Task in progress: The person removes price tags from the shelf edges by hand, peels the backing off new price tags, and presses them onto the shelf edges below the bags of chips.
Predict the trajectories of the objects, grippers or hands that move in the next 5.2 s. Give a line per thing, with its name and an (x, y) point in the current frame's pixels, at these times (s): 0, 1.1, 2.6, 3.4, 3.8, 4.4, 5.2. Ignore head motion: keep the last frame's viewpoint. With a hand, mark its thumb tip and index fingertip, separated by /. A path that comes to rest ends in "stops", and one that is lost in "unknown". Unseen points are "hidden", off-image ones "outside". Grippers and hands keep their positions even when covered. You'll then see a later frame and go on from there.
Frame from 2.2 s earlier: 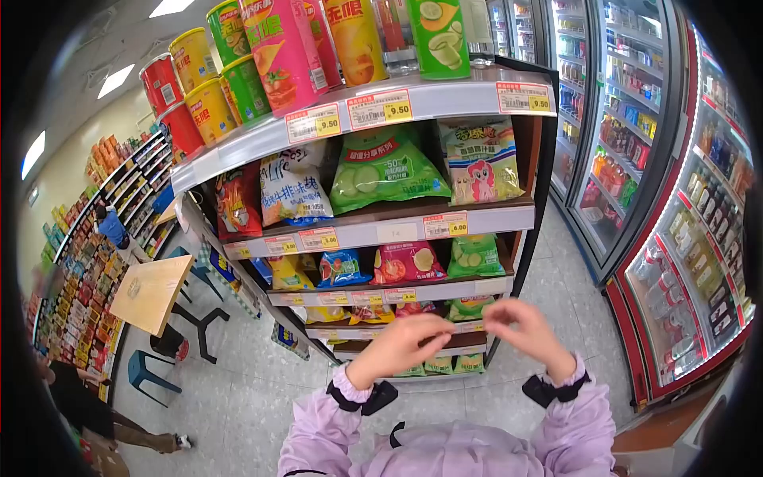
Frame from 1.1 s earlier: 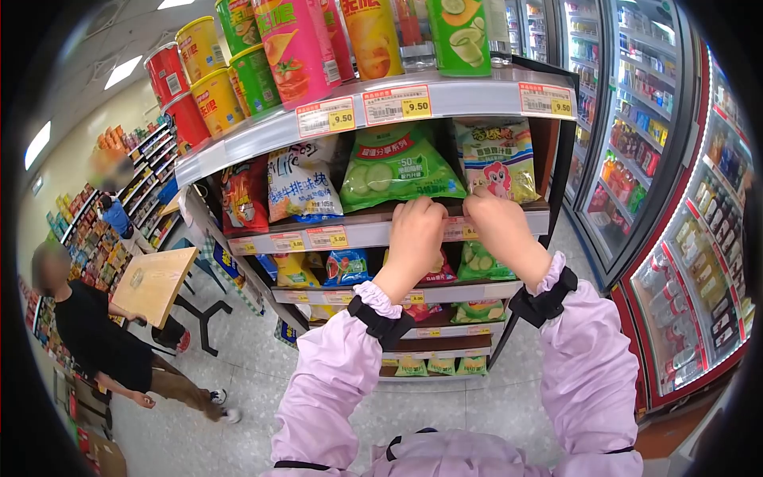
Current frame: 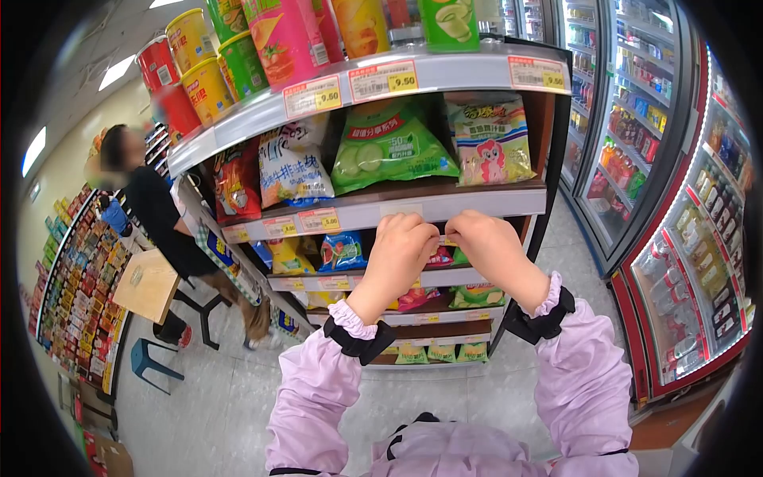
red-bordered price tag: (444, 238) hidden hidden (278, 246) (276, 244) (262, 230) hidden
left hand: (435, 241)/(434, 235) (308, 231)/(307, 223) (284, 237)/(281, 230) (272, 252)/(270, 246) (271, 252)/(268, 244) (260, 239)/(257, 231) (253, 265)/(254, 253)
right hand: (458, 236)/(455, 233) (333, 213)/(333, 207) (303, 234)/(296, 226) (283, 223)/(281, 218) (292, 224)/(284, 216) (268, 230)/(261, 221) (243, 230)/(243, 225)

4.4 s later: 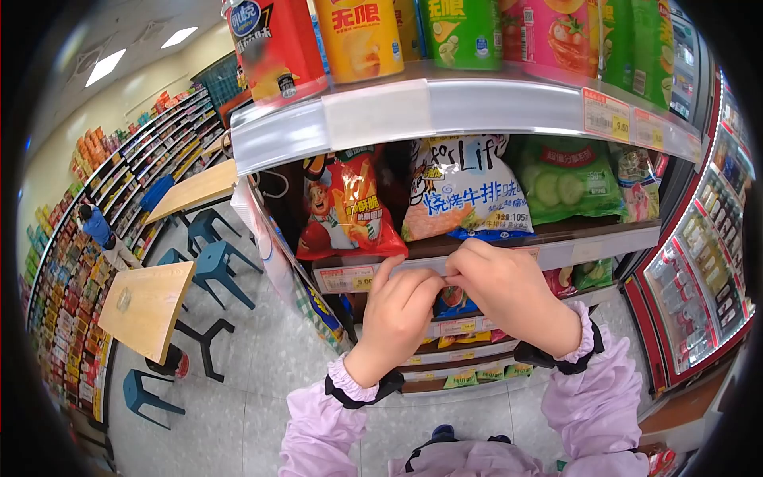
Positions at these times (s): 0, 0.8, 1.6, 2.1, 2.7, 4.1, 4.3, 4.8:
red-bordered price tag: (446, 281) hidden (442, 313) (531, 328) (572, 338) (525, 349) (528, 346) (532, 344)
red-bordered price tag: (347, 279) (344, 279) (438, 294) hidden hidden hidden hidden hidden
red-bordered price tag: hidden hidden hidden hidden (565, 308) (534, 313) stops
left hand: (429, 294)/(439, 284) (393, 328)/(401, 311) (426, 324)/(437, 319) (508, 334)/(520, 328) (561, 343)/(568, 333) (517, 352)/(520, 346) stops
right hand: (466, 282)/(463, 270) (376, 276)/(374, 269) (481, 306)/(472, 292) (541, 329)/(538, 318) (580, 341)/(579, 333) (555, 312)/(553, 304) stops

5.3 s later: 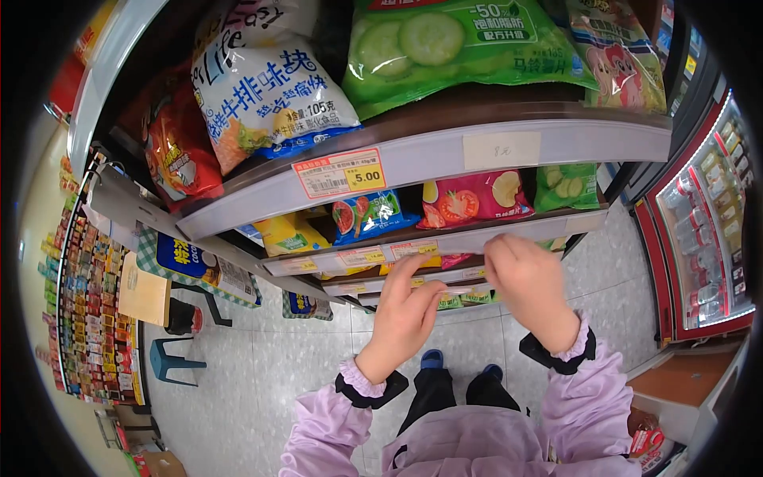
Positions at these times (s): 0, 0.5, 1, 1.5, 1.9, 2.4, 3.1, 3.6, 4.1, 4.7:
red-bordered price tag: (453, 290) (420, 283) (408, 286) (402, 281) (362, 292) (350, 288) (335, 284) (305, 283) (289, 284) (358, 290)
left hand: (435, 296)/(438, 287) (403, 296)/(410, 287) (388, 300)/(400, 287) (384, 294)/(387, 286) (352, 302)/(354, 296) (338, 290)/(338, 277) (330, 292)/(334, 287) (304, 299)/(305, 287) (293, 294)/(292, 288) (345, 295)/(346, 290)
right hand: (497, 265)/(496, 257) (447, 265)/(442, 247) (441, 256)/(434, 240) (429, 265)/(426, 254) (382, 301)/(376, 289) (382, 261)/(378, 252) (340, 290)/(340, 282) (316, 274)/(311, 264) (308, 279)/(304, 272) (354, 305)/(363, 286)

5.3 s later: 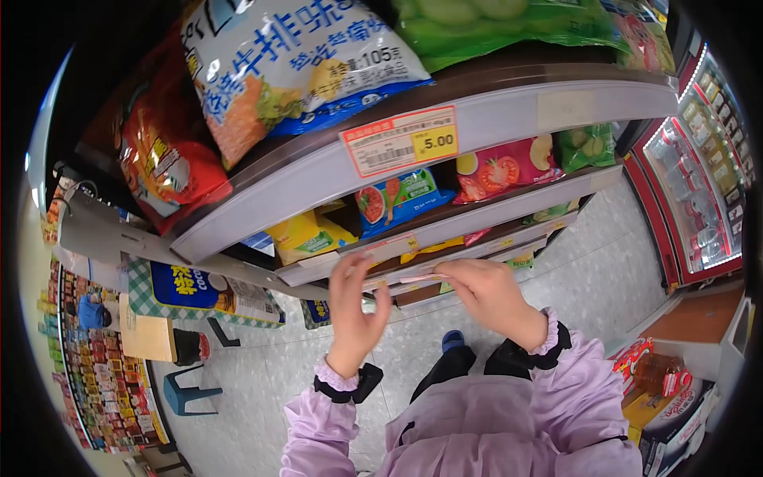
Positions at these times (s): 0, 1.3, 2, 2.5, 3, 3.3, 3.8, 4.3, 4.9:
red-bordered price tag: (417, 279) (480, 295) (553, 248) (549, 246) (554, 249) (560, 254) (538, 259) (505, 258) (500, 262)
left hand: (380, 287)/(369, 258) (473, 310)/(476, 283) (544, 254)/(545, 248) (543, 248)/(542, 242) (547, 252)/(550, 247) (548, 255)/(556, 247) (523, 268)/(532, 256) (493, 261)/(498, 254) (486, 264)/(496, 255)
right hand: (446, 281)/(439, 271) (505, 299)/(499, 288) (580, 243)/(581, 233) (571, 234)/(567, 220) (568, 229)/(568, 223) (575, 236)/(576, 231) (546, 253)/(548, 247) (519, 242)/(518, 237) (517, 257)/(516, 250)

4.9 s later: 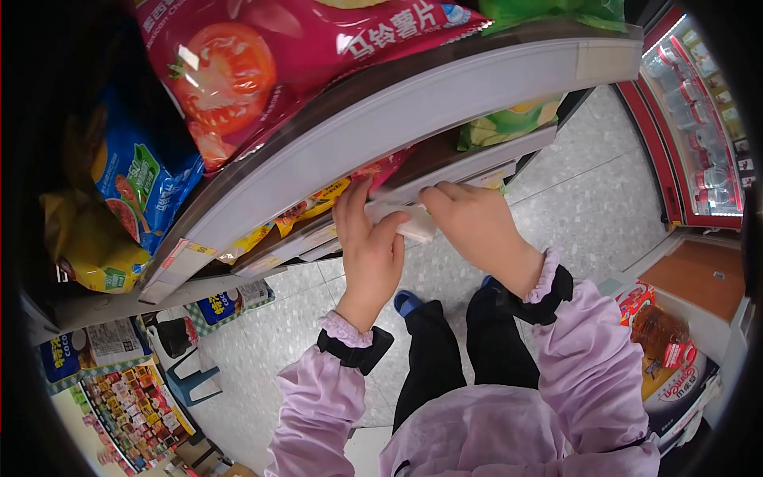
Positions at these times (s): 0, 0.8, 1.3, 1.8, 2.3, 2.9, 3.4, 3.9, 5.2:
red-bordered price tag: (411, 227) (328, 254) (318, 265) (304, 281) (303, 273) (321, 253) (328, 249) (326, 248) (270, 282)
left hand: (389, 231)/(401, 216) (310, 270)/(311, 261) (304, 276)/(305, 266) (297, 286)/(298, 278) (295, 279)/(295, 272) (310, 262)/(311, 253) (316, 259)/(317, 250) (312, 257)/(314, 247) (264, 288)/(263, 283)
right hand: (441, 215)/(436, 205) (343, 232)/(339, 226) (341, 234)/(333, 226) (315, 281)/(314, 273) (350, 232)/(335, 218) (354, 229)/(342, 215) (351, 234)/(342, 223) (351, 230)/(343, 223) (277, 265)/(270, 262)

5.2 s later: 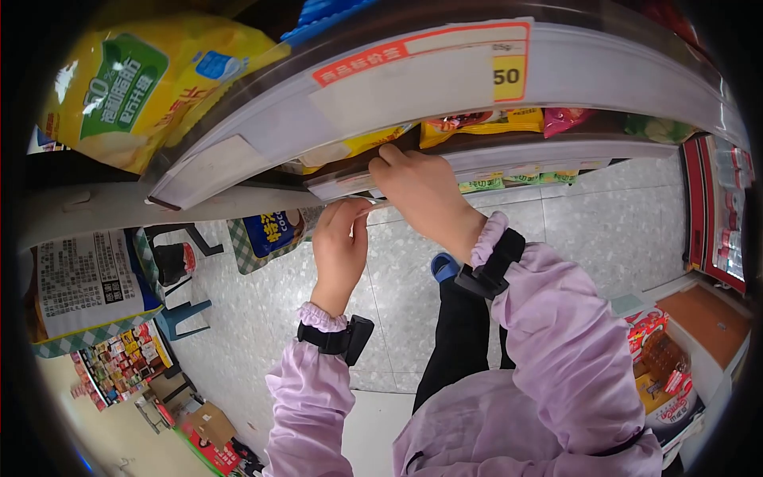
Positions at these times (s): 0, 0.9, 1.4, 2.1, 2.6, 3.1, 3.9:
red-bordered price tag: (376, 206) (483, 229) (708, 345) (711, 380) hidden hidden (720, 260)
left hand: (362, 213)/(365, 206) (438, 254)/(476, 217) (674, 371)/(717, 357) (683, 413)/(717, 336) unknown
right hand: (395, 185)/(389, 178) (523, 260)/(533, 250) (695, 347)/(731, 309) unknown

